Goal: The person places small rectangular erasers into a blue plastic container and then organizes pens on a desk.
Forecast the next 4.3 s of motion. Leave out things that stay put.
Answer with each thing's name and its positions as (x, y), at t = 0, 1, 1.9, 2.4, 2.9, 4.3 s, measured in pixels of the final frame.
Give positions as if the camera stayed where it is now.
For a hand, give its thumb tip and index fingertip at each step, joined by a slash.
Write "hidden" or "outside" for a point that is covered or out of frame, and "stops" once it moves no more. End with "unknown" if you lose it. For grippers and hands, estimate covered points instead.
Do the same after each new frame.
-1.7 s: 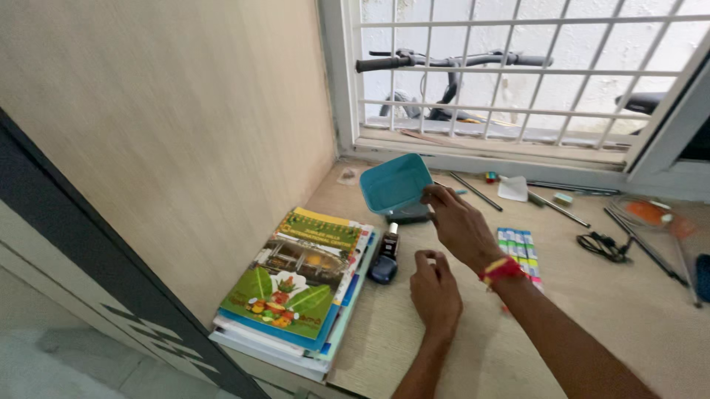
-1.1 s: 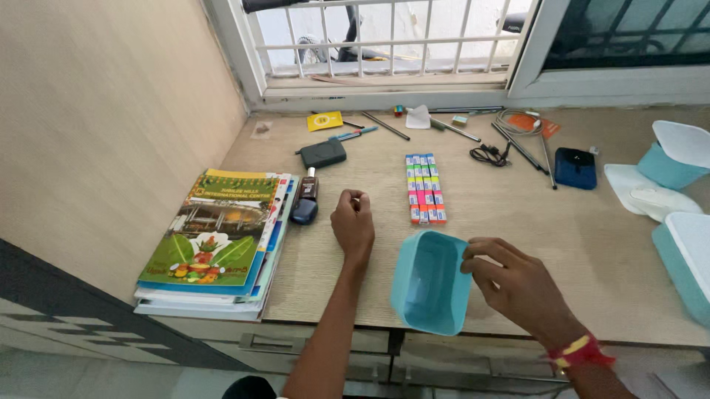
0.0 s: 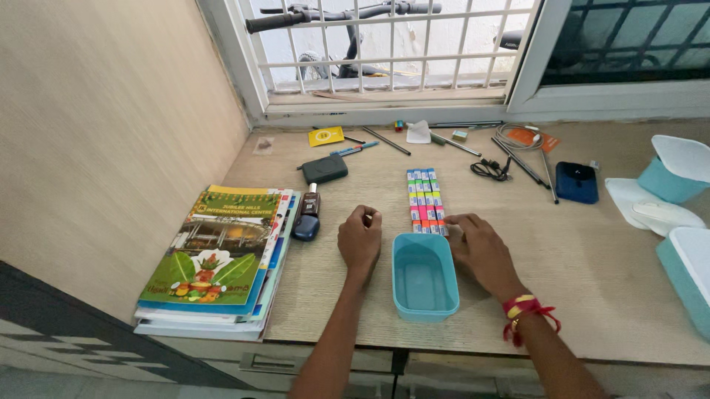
left hand: (377, 214)/(375, 216) (376, 211)/(372, 209) (390, 217)/(389, 218) (388, 217)/(386, 219) (390, 217)/(389, 217) (383, 183)/(379, 183)
right hand: (446, 247)/(447, 220) (450, 245)/(452, 221) (449, 246)/(448, 227) (447, 241)/(458, 216) (450, 235)/(454, 214) (433, 172)/(426, 161)

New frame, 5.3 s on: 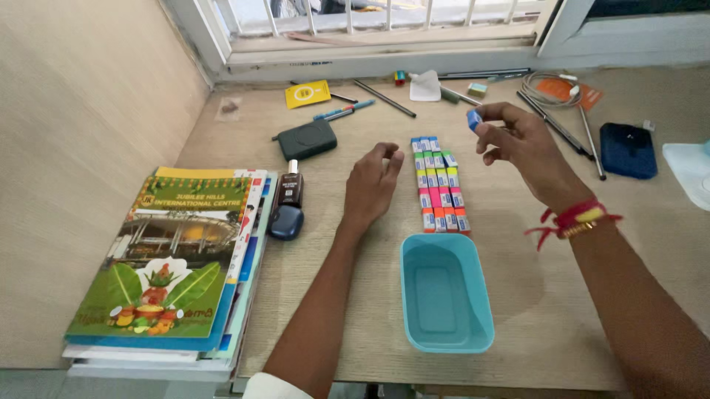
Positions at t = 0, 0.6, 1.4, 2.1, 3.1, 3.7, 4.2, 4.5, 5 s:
blue eraser: (474, 120) (419, 275) (410, 280) (405, 275) stops
blue eraser: (434, 143) (434, 143) (434, 143) (434, 143) (439, 124) (423, 269) stops
left hand: (400, 151)/(395, 150) (397, 153)/(394, 155) (399, 160)/(396, 159) (385, 162)/(384, 150) stops
right hand: (477, 129)/(473, 120) (421, 291)/(417, 256) (417, 282)/(420, 263) (445, 128)/(442, 117) (436, 129)/(435, 112) (426, 280)/(420, 244) (426, 283)/(416, 250) (420, 286)/(419, 257) (414, 287)/(413, 259)

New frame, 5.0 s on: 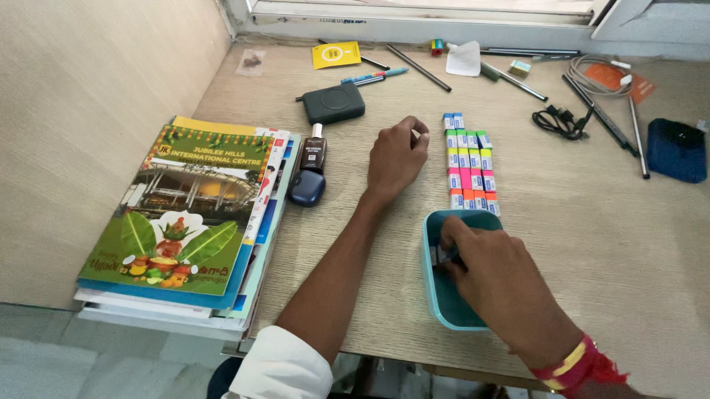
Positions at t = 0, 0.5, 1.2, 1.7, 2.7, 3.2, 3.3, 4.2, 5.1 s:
blue eraser: (458, 121) (458, 121) (458, 121) (458, 121) (457, 119) (465, 115) (464, 115) (474, 251) (455, 245)
left hand: (425, 136)/(424, 135) (427, 136)/(425, 134) (430, 137)/(428, 135) (428, 135)/(427, 134) (430, 145)/(439, 122) (433, 143)/(437, 127) (433, 144)/(437, 129) stops
right hand: (444, 267)/(446, 239) (450, 268)/(455, 242) (529, 329)/(530, 314) (539, 312)/(540, 305) (462, 120)/(460, 106) (474, 111)/(471, 94) (471, 118)/(464, 96) (479, 267)/(483, 250) (467, 257)/(462, 220)

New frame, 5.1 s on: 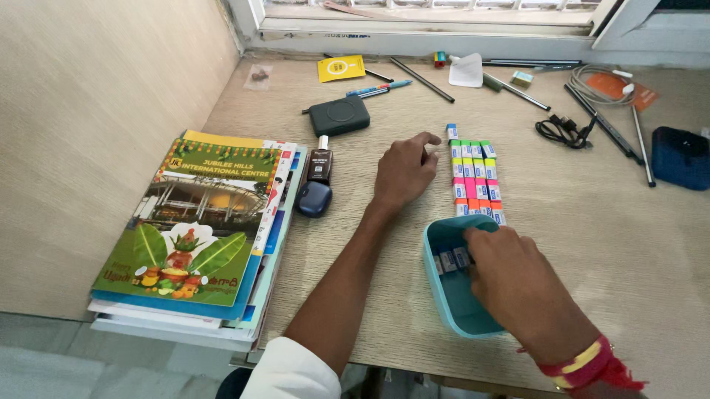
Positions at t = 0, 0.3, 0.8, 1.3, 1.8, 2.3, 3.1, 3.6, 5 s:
blue eraser: (453, 132) (453, 132) (453, 132) (453, 132) (452, 133) (477, 114) (471, 255) (474, 255) hidden
right hand: (474, 267)/(468, 231) (464, 269)/(463, 241) (456, 274)/(465, 244) (486, 230)/(495, 206) (453, 130)/(469, 118) (477, 127)/(490, 103) (470, 257)/(481, 261) (481, 271)/(481, 253) (463, 287)/(446, 243)

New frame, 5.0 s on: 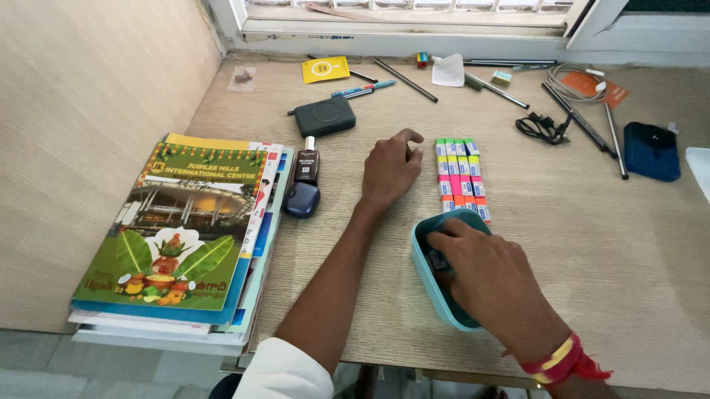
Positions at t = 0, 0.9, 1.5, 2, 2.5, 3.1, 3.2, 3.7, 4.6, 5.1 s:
green eraser: (470, 146) (470, 146) (470, 146) (470, 145) (483, 142) (506, 127) (509, 128) (502, 146) (446, 289) (441, 287)
left hand: (421, 152)/(419, 142) (418, 154)/(416, 143) (424, 160)/(430, 145) (423, 162)/(430, 149) (425, 158)/(430, 150) (426, 157)/(430, 151) stops
right hand: (451, 280)/(432, 238) (446, 258)/(444, 228) (485, 153)/(465, 121) (480, 151)/(464, 134) (484, 153)/(482, 131) (502, 147)/(506, 116) (505, 146)/(507, 114) (500, 162)/(500, 126) (462, 309)/(435, 276) (465, 308)/(429, 255)

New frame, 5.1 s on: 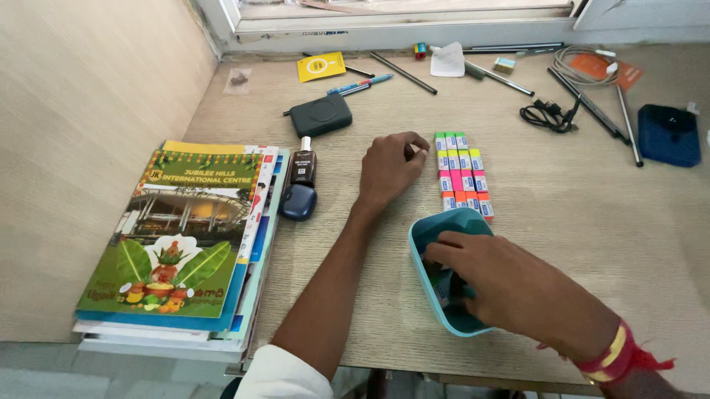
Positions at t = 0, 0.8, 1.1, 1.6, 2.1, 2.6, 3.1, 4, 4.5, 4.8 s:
green eraser: (460, 141) (460, 141) (460, 141) (464, 139) (483, 136) (492, 107) (457, 203) (449, 289) stops
right hand: (466, 313)/(428, 257) (451, 244)/(447, 216) (489, 139)/(486, 123) (469, 139)/(469, 127) (491, 145)/(487, 108) (494, 132)/(496, 83) (464, 228)/(442, 183) (471, 313)/(433, 255) (464, 310)/(439, 274) (463, 305)/(444, 275)

